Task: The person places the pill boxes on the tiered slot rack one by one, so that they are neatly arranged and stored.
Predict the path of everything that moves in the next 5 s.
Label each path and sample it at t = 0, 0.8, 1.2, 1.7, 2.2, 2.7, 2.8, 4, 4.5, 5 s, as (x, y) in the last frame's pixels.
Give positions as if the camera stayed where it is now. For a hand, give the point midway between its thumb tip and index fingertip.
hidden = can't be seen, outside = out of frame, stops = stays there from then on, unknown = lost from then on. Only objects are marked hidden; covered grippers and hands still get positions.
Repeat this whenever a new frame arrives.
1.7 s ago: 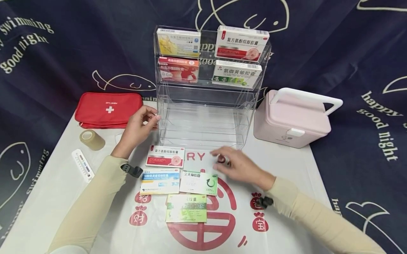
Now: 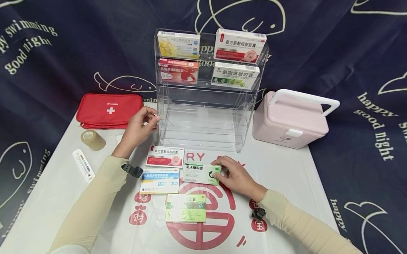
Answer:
white pill box with green end and ring logo: (202, 174) (203, 172) (203, 169) (204, 167) (205, 159) (201, 114) (197, 106) (179, 93) (178, 96) (178, 98)
right hand: (216, 171) (217, 172) (217, 171) (217, 169) (218, 161) (218, 115) (214, 106) (192, 89) (192, 92) (192, 95)

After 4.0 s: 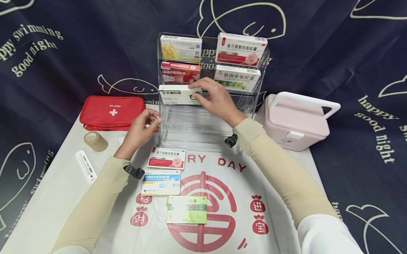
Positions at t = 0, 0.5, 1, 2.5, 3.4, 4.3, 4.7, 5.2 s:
lime green pill box: (187, 210) (187, 210) (187, 210) (187, 210) (190, 209) (199, 185) (202, 170) (202, 169)
right hand: (194, 91) (194, 94) (194, 97) (202, 107) (205, 201) (215, 177) (219, 171) (218, 170)

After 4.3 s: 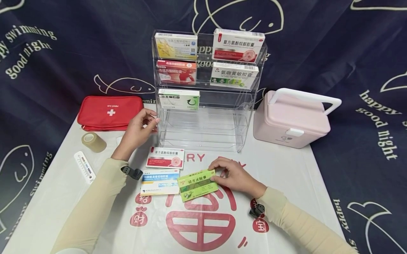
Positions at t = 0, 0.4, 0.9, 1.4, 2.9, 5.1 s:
lime green pill box: (198, 185) (200, 169) (201, 169) (204, 162) (233, 94) (229, 98)
right hand: (214, 176) (217, 170) (216, 170) (218, 165) (254, 91) (247, 95)

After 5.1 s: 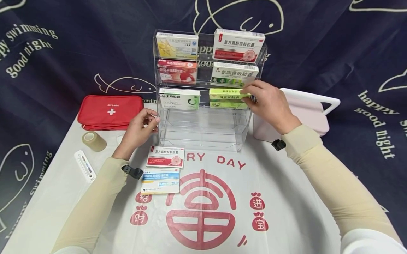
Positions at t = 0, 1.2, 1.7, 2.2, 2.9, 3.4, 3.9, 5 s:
right hand: (247, 95) (249, 95) (248, 97) (232, 115) (186, 153) (188, 159) stops

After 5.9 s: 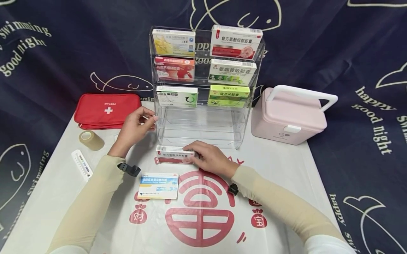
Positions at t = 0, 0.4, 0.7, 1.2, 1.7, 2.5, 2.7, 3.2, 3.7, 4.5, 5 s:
red and white pill box: (175, 155) (174, 154) (174, 148) (182, 115) (179, 110) (176, 117) stops
right hand: (190, 155) (187, 154) (189, 147) (198, 116) (195, 109) (191, 116) (191, 117) (191, 117) (193, 115) (176, 173) (174, 180)

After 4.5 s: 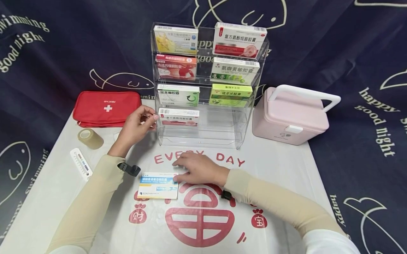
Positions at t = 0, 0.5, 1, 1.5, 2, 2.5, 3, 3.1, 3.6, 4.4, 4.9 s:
blue and white pill box: (158, 186) (160, 184) (172, 167) (174, 165) (176, 162) (178, 160) (178, 159) (177, 159) (197, 134) (230, 108) (227, 116)
right hand: (177, 173) (174, 180) (184, 165) (186, 164) (189, 163) (190, 161) (189, 162) (190, 161) (213, 136) (244, 109) (240, 115)

